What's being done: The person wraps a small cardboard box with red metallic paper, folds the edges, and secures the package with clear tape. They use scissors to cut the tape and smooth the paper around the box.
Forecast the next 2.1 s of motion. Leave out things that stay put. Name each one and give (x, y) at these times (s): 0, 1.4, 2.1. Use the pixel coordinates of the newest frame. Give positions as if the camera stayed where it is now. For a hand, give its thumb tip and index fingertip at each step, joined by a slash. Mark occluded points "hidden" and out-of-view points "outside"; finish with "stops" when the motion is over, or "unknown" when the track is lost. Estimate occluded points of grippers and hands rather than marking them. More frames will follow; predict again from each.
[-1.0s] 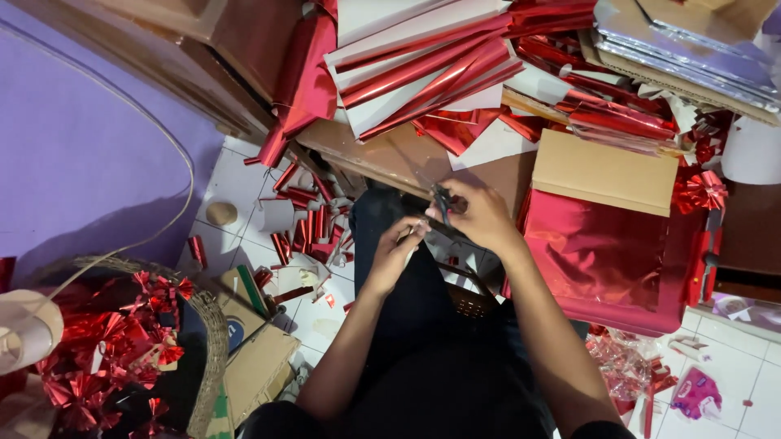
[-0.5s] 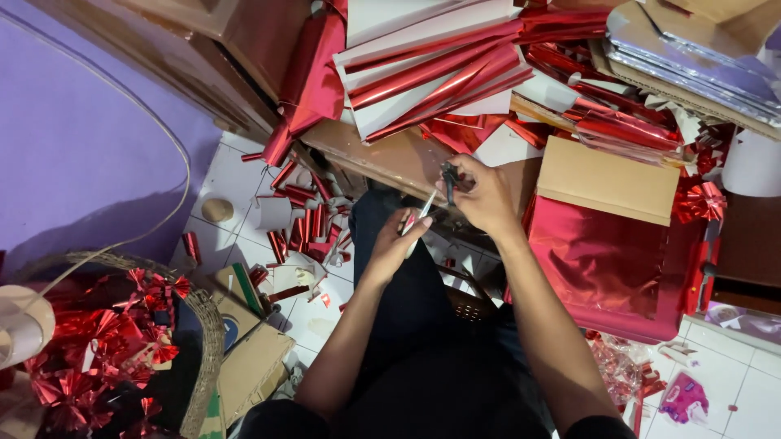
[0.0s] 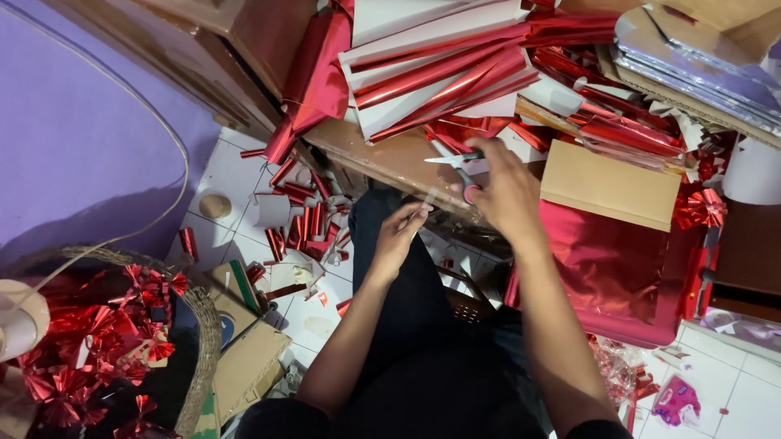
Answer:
scissors with dark handles: (459, 165) (447, 224) (515, 231)
strip of clear tape: (426, 205) (426, 211) (445, 212)
left hand: (426, 209)/(429, 205) (426, 214)/(431, 218) (439, 222)/(444, 222)
right hand: (469, 192)/(469, 143) (453, 240)/(461, 239) (503, 247)/(506, 236)

